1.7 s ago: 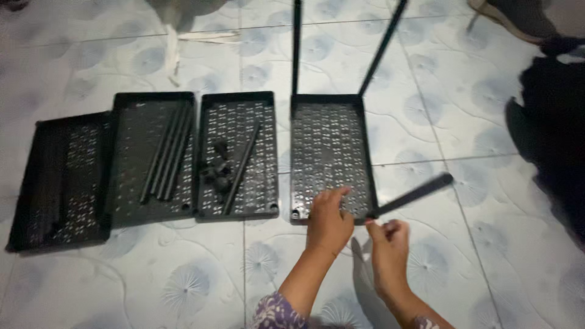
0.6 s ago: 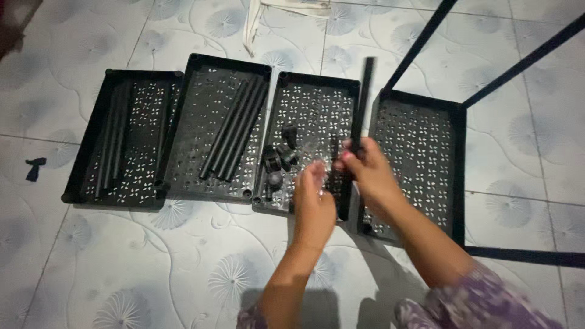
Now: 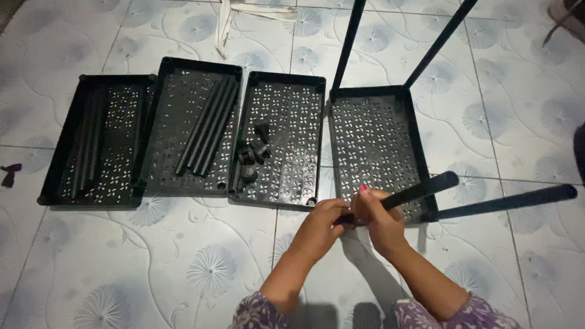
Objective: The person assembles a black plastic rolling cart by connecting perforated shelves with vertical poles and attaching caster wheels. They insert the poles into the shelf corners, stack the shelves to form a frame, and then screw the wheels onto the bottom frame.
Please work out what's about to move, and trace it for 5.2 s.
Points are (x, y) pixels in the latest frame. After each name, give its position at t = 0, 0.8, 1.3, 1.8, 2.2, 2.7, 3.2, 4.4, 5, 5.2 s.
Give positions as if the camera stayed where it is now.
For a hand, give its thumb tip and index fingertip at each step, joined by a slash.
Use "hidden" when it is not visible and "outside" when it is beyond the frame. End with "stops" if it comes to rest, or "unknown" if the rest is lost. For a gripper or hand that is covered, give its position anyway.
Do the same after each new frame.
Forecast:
black perforated shelf with corner poles: (379, 154) (378, 160) (440, 167) stops
black perforated shelf: (280, 139) (280, 139) (280, 139) (280, 139) (280, 139) (280, 139) (280, 139) (340, 148) (423, 122) (431, 163)
black pole: (398, 199) (373, 214) (478, 209) stops
bunch of black caster wheels: (253, 154) (253, 154) (253, 154) (253, 154) (306, 155) (308, 156) (260, 128) (243, 161) stops
left hand: (344, 229)/(350, 211) (332, 230)/(345, 214) (322, 199)/(332, 185) (294, 195)/(291, 163) (297, 186)/(297, 154) (301, 197)/(302, 160) (267, 165)/(256, 128) (281, 147)/(280, 147) (311, 120)/(302, 108) (335, 160)/(325, 146)
right hand: (366, 190)/(368, 214) (342, 211)/(343, 228) (346, 219)/(362, 216) (322, 188)/(328, 167) (301, 179)/(301, 140) (306, 181)/(305, 151) (265, 150)/(268, 130) (361, 154)/(383, 139) (428, 143)/(452, 123) (453, 181)/(473, 172)

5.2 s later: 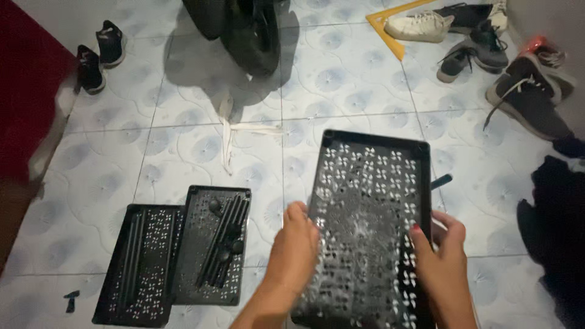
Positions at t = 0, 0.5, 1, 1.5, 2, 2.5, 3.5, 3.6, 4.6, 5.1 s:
black perforated shelf with corner poles: (396, 222) (396, 222) (396, 222) (396, 222) (396, 222) (396, 222) (396, 222) (396, 222) (396, 222) (369, 272)
black perforated shelf: (367, 233) (378, 253) (387, 254) (384, 253) (409, 269) (458, 271) (456, 251) (458, 251) (477, 244) (418, 228)
left hand: (311, 223)/(301, 210) (325, 249)/(317, 233) (347, 158)/(330, 155) (350, 147)/(345, 159) (318, 222)/(320, 219) (352, 208)/(359, 195) (363, 215)/(372, 201) (364, 215)/(373, 200) (370, 185)/(371, 185) (392, 177)/(383, 150)
right hand: (416, 228)/(434, 216) (433, 260)/(440, 251) (449, 253)/(454, 244) (454, 162)/(443, 170) (393, 165)/(387, 167) (360, 185)/(364, 194) (356, 185)/(363, 194) (355, 184)/(362, 193) (379, 159)/(382, 175) (438, 175)/(447, 183)

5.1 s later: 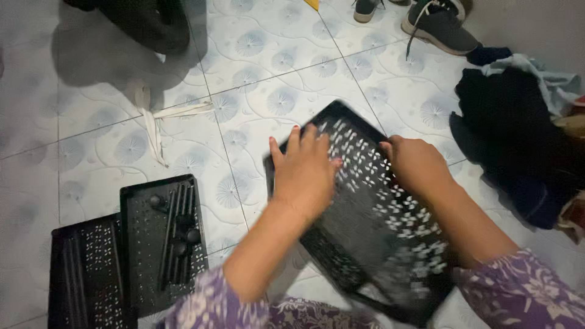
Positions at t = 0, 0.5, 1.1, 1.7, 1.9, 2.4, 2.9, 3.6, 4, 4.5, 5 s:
black perforated shelf with corner poles: (338, 260) (335, 212) (347, 198) (347, 198) (347, 198) (347, 198) (299, 212) (306, 176) (306, 176) (304, 183) (325, 209)
black perforated shelf: (375, 206) (342, 146) (364, 127) (364, 130) (367, 128) (373, 133) (371, 135) (382, 137) (380, 132) (371, 131) (363, 150)
left hand: (339, 161)/(325, 134) (324, 186)/(326, 162) (292, 173)/(271, 163) (275, 190)/(293, 185) (274, 197)/(294, 187) (285, 202)/(297, 178) (264, 177)/(257, 160) (317, 207)/(333, 195) (318, 205)/(335, 188) (340, 212)/(359, 204) (261, 174)/(247, 164)
right hand: (385, 146)/(395, 151) (385, 154)/(375, 152) (318, 209)/(315, 216) (306, 213)/(309, 222) (317, 181)/(323, 201) (279, 184)/(297, 186) (312, 217)/(318, 207) (319, 185)/(333, 203) (318, 193)/(333, 204) (327, 173)/(341, 183) (361, 214)/(364, 197)

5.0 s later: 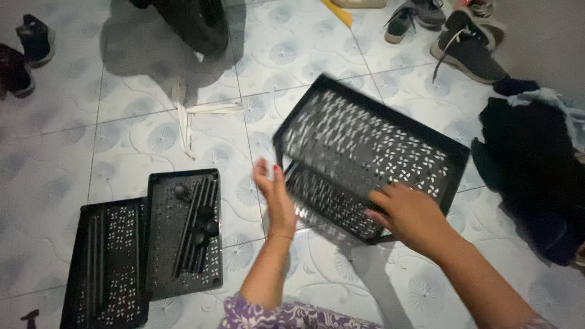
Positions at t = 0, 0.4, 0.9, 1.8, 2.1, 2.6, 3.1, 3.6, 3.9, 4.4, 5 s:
black perforated shelf with corner poles: (334, 206) (338, 212) (335, 210) (316, 221) stops
black perforated shelf: (373, 155) (361, 163) (353, 155) (382, 173) (382, 173) (382, 173) (382, 173) (382, 173) (378, 167) (378, 177) (380, 176)
bundle of black poles: (197, 227) (197, 227) (197, 227) (197, 227) (199, 223) (205, 223) (187, 232) (241, 201) (266, 197) (275, 205) (282, 214)
black pole: hidden hidden hidden hidden hidden hidden hidden (121, 216) (222, 244) (288, 245) (289, 221)
left hand: (275, 167)/(262, 157) (279, 148)/(280, 159) (271, 150)/(255, 136) (177, 219)/(174, 213) (195, 227)/(190, 223) (211, 239)/(203, 232) (198, 224)/(193, 215) (268, 189)/(267, 174) (286, 187)/(284, 176) (297, 191)/(288, 188) (297, 187)/(295, 192)
right hand: (367, 213)/(372, 198) (446, 152)/(445, 157) (433, 144)/(439, 138) (216, 197)/(215, 193) (217, 217)/(220, 213) (206, 228)/(222, 218) (199, 219)/(200, 221) (287, 148)/(280, 142) (333, 139)/(323, 156) (311, 156)/(313, 184) (300, 155)/(310, 181)

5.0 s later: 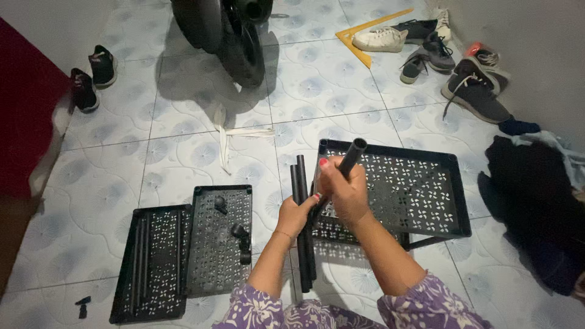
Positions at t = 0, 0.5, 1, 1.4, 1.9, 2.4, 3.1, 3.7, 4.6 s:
black perforated shelf: (393, 189) (393, 188) (393, 188) (382, 173) (382, 173) (382, 173) (359, 175) (356, 174) (353, 175)
bundle of black poles: (303, 219) (304, 219) (305, 218) (296, 208) (321, 212) (389, 212) (411, 203) stops
black pole: (336, 181) (324, 179) (327, 174) (321, 164) (306, 157) stops
black pole: hidden hidden hidden hidden hidden (419, 204) (507, 196) (484, 198) (470, 192)
left hand: (316, 197)/(314, 202) (318, 197)/(314, 205) (318, 197)/(313, 202) (304, 186)/(300, 194) (315, 194)/(312, 188) (410, 184)/(407, 192) (412, 225)/(401, 212) stops
right hand: (326, 163)/(332, 186) (312, 171)/(321, 190) (312, 168)/(324, 186) (304, 166)/(307, 169) (328, 201)/(324, 193) (426, 193)/(420, 186) (490, 176)/(478, 210) (461, 181)/(461, 208) (445, 176)/(445, 201)

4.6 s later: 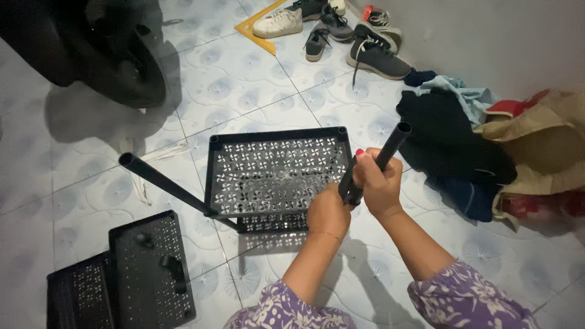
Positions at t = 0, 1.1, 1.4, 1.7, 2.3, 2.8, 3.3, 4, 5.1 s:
black perforated shelf with corner poles: (274, 223) (274, 223) (285, 232) (272, 236) (252, 232) stops
black perforated shelf: (280, 174) (271, 150) (278, 157) (279, 165) (283, 166) (284, 168) (286, 169) (287, 166) (330, 205)
bundle of black poles: (346, 183) (286, 200) (331, 187) (311, 210) (296, 225) (296, 225) (287, 217) (290, 212) (241, 219)
black pole: (380, 163) (198, 180) stops
black pole: hidden (302, 205) (366, 172) (383, 169) (338, 190) (339, 195) (318, 203) (324, 205) (244, 172)
left hand: (351, 203)/(341, 194) (306, 198)/(301, 191) (336, 193)/(333, 185) (311, 216)/(317, 210) (296, 235)/(308, 216) (289, 233)/(290, 198) (293, 220)/(288, 201) (296, 217)/(290, 204) (256, 214)/(254, 216)
right hand: (360, 152)/(366, 176) (312, 209)/(304, 200) (367, 173)/(360, 170) (405, 165)/(372, 179) (366, 179)/(331, 208) (364, 186)/(330, 212) (335, 191)/(314, 222) (316, 206)/(318, 225) (262, 199)/(257, 190)

